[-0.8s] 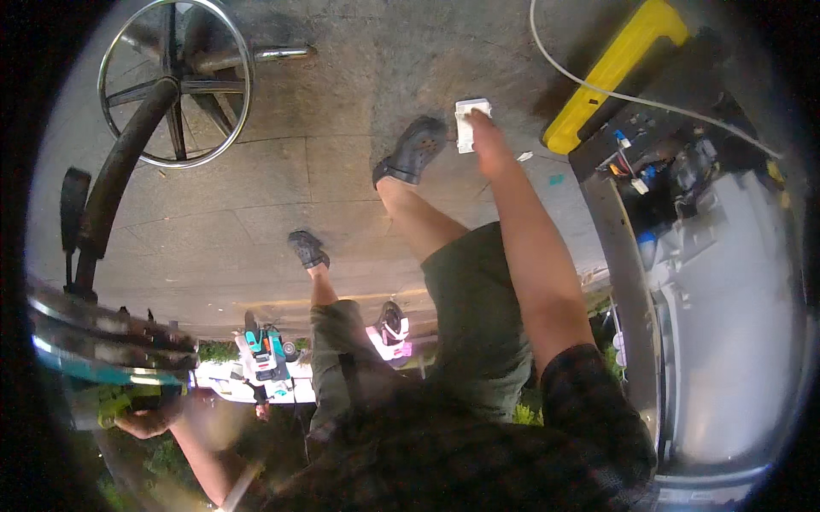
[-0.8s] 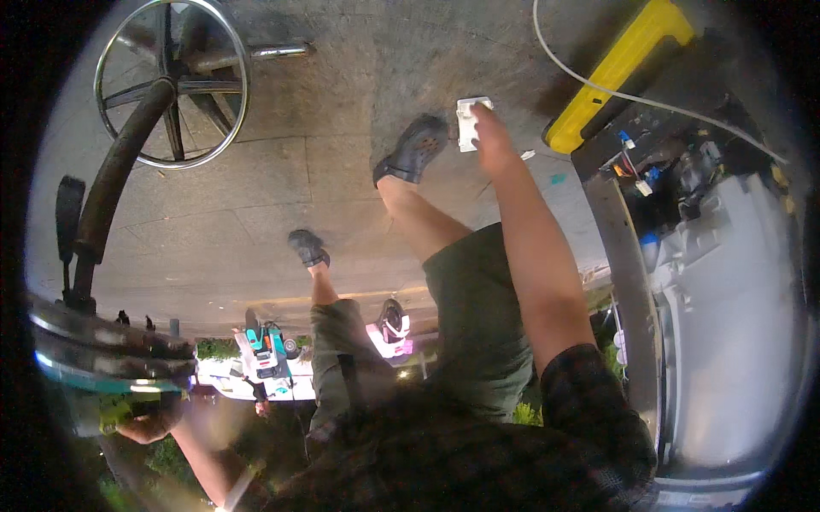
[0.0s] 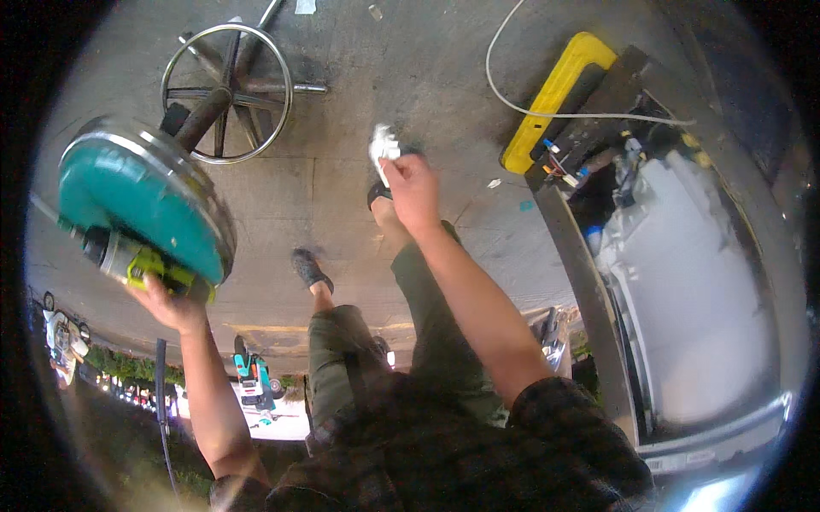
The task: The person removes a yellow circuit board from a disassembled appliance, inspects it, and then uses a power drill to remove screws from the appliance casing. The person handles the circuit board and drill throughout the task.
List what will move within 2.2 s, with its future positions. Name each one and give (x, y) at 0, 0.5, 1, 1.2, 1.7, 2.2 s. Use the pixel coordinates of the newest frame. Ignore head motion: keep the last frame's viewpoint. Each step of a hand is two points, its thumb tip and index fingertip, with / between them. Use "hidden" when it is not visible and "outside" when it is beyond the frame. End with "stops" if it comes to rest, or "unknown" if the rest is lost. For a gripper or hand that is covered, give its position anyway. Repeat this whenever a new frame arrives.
white plastic cover: (386, 154) (406, 281) (434, 380) (441, 442) outside outside
yellow-green power drill: (145, 266) (144, 205) (267, 407) (348, 465) (298, 449) outside
left hand: (144, 275)/(126, 254) (166, 214)/(138, 208) (231, 413)/(251, 375) (339, 478)/(362, 443) (259, 462)/(306, 427) outside/(234, 501)
right hand: (387, 166)/(394, 166) (422, 289)/(438, 260) (444, 398)/(451, 376) (445, 447)/(445, 444) (390, 510)/(372, 505) outside

